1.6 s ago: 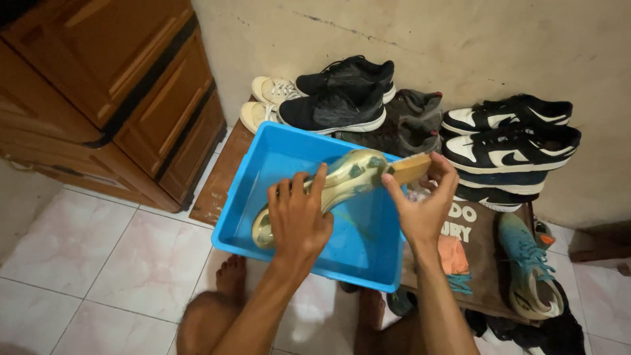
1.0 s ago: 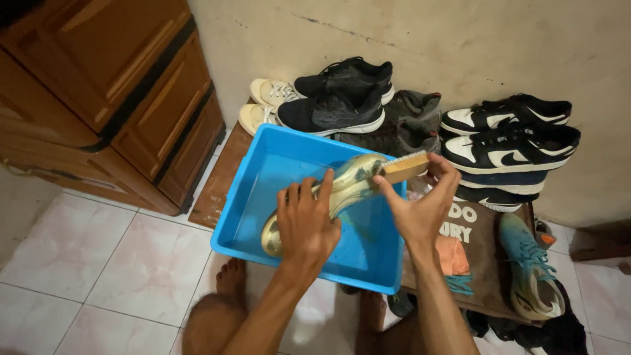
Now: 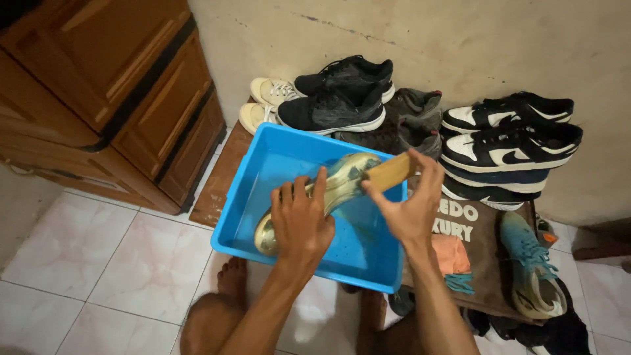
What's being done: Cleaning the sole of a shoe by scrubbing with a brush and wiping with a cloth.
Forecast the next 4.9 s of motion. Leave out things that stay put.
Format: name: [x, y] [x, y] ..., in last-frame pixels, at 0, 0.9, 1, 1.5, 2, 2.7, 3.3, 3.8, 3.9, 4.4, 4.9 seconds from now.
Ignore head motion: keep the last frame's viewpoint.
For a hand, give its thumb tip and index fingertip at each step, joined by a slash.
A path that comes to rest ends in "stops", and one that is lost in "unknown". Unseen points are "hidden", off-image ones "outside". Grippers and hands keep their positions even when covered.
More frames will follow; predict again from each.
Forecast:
gold-soled soccer cleat: [317, 199] [319, 204] [320, 203] [322, 200] [321, 193] [323, 187] [290, 165] [298, 163] [297, 167] [291, 184] [294, 185]
wooden scrub brush: [389, 173] [395, 175] [397, 176] [405, 177] [404, 174] [364, 175] [340, 224] [325, 248] stops
translucent green toothbrush: [356, 228] [356, 228] [356, 228] [356, 228] [356, 228] [356, 228] [356, 228] [356, 228] [341, 213] [342, 209] [354, 205]
left hand: [321, 212]/[321, 170] [320, 194]/[339, 179] [319, 196]/[339, 179] [322, 192]/[347, 180] [320, 211]/[325, 166] [334, 204]/[300, 173] [291, 200]/[269, 151] [312, 194]/[273, 152] [309, 198]/[273, 154] [289, 202]/[285, 157] [301, 207]/[285, 160]
right hand: [363, 183]/[409, 149] [375, 184]/[407, 157] [378, 185]/[407, 159] [390, 181]/[408, 163] [403, 171]/[407, 162] [352, 191]/[382, 158] [334, 247]/[347, 202] [366, 224]/[371, 217] [366, 226]/[366, 224] [370, 216]/[369, 216] [380, 207]/[379, 208]

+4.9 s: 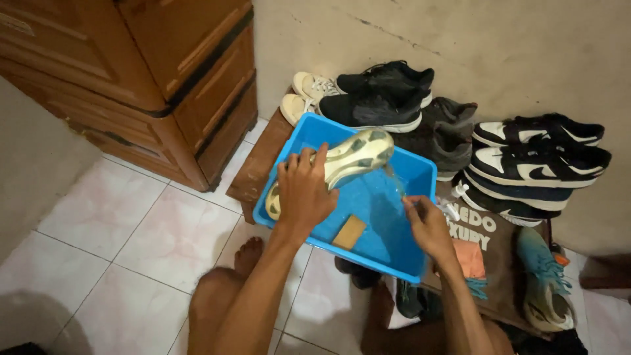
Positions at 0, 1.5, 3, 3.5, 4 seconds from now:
gold-soled soccer cleat: [328, 171] [334, 196] [339, 186] [332, 174] [335, 171]
translucent green toothbrush: [398, 184] [417, 183] [432, 175] [438, 179] [449, 162]
left hand: [331, 193]/[324, 146] [326, 207]/[347, 172] [332, 182]/[356, 156] [331, 162]/[354, 149] [337, 163]/[360, 152]
right hand: [405, 203]/[403, 204] [412, 197]/[414, 195] [418, 190]/[415, 202] [427, 203]/[428, 210] [427, 194]/[426, 199]

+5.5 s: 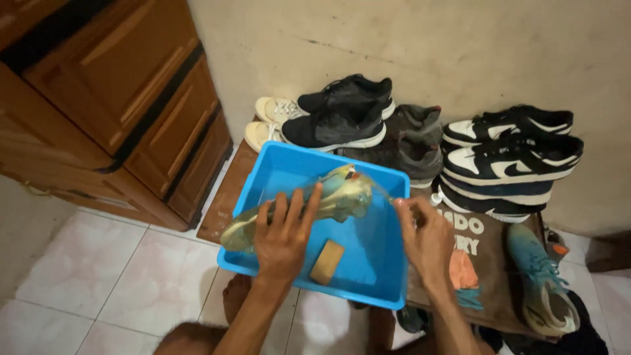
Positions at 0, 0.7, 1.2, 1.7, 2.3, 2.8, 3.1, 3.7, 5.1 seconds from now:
gold-soled soccer cleat: [299, 208] [304, 207] [306, 211] [326, 209] [324, 202] [318, 204] [316, 205] [316, 203] [304, 201]
translucent green toothbrush: [383, 192] [395, 187] [391, 195] [382, 199] [396, 178] [383, 189] [377, 192] [384, 190] [382, 182]
left hand: [297, 199]/[321, 184] [296, 215]/[308, 178] [306, 234]/[309, 182] [339, 235]/[318, 193] [337, 230]/[313, 191] [325, 231]/[305, 192] [324, 234]/[304, 194] [333, 234]/[305, 191] [314, 218]/[297, 177]
right hand: [397, 201]/[400, 210] [409, 198]/[408, 202] [405, 198]/[407, 202] [391, 200]/[393, 202] [411, 187]/[413, 191] [393, 190]/[393, 194] [386, 192]/[385, 195] [391, 191]/[391, 193] [396, 192]/[395, 197]

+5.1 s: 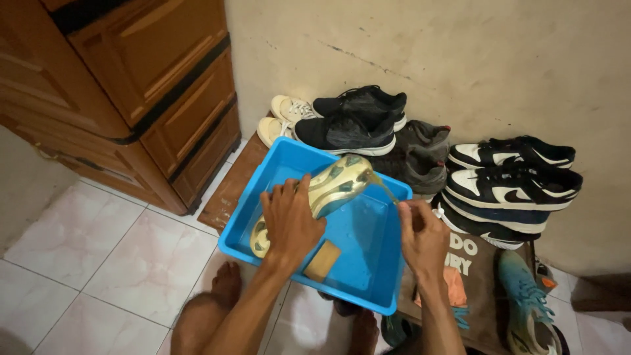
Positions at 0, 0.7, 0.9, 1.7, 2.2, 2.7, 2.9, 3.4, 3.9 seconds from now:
translucent green toothbrush: [388, 192] [387, 189] [385, 190] [363, 202] [360, 193] [370, 198] [378, 202] [385, 208] [388, 209]
right hand: [401, 204]/[399, 209] [400, 202]/[400, 208] [399, 204]/[400, 211] [370, 222]/[372, 236] [366, 212]/[358, 224] [377, 210]/[383, 218] [389, 218]/[393, 225] [395, 221]/[397, 227] [401, 222]/[404, 226]

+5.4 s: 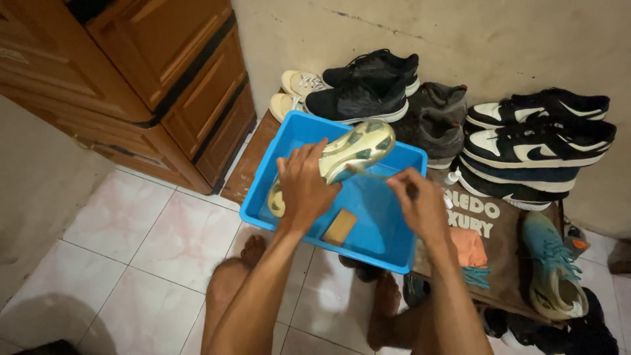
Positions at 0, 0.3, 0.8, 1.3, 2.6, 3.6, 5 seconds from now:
gold-soled soccer cleat: [331, 164] [326, 161] [328, 168] [327, 166] [332, 168] [340, 168] [357, 171]
translucent green toothbrush: [374, 176] [416, 163] [405, 174] [415, 179] [420, 173] [425, 156] [418, 158]
left hand: [335, 183]/[326, 140] [329, 179]/[322, 136] [320, 179]/[340, 143] [320, 171]/[347, 141] [324, 176]/[350, 149] [340, 190]/[345, 142] [372, 191]/[345, 155]
right hand: [388, 182]/[392, 184] [430, 176]/[430, 178] [420, 178]/[421, 180] [430, 184]/[433, 186] [433, 178]/[432, 183] [436, 167]/[429, 176] [429, 165]/[429, 174]

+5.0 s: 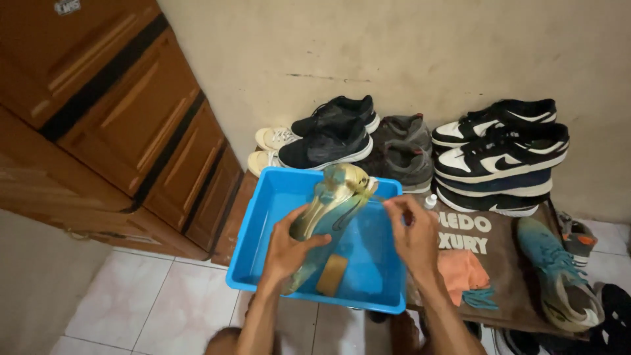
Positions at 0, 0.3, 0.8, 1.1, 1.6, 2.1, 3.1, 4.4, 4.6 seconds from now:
gold-soled soccer cleat: [323, 219] [321, 220] [302, 216] [303, 217] [299, 219] stops
translucent green toothbrush: [375, 198] [376, 201] [340, 216] [340, 217] [345, 215] [359, 208] [376, 200] [352, 202] [355, 210]
left hand: [338, 237]/[312, 205] [335, 233]/[306, 205] [319, 234]/[291, 200] [320, 234]/[292, 200] [316, 235]/[287, 201] [312, 234]/[286, 200] [319, 234]/[291, 202] [312, 234]/[292, 198] [305, 233]/[293, 197]
right hand: [385, 203]/[388, 211] [387, 203]/[391, 208] [349, 221]/[357, 225] [350, 218]/[356, 225] [356, 217]/[360, 219] [371, 210]/[376, 213] [389, 205]/[394, 207] [364, 210]/[368, 219] [362, 216]/[369, 222]

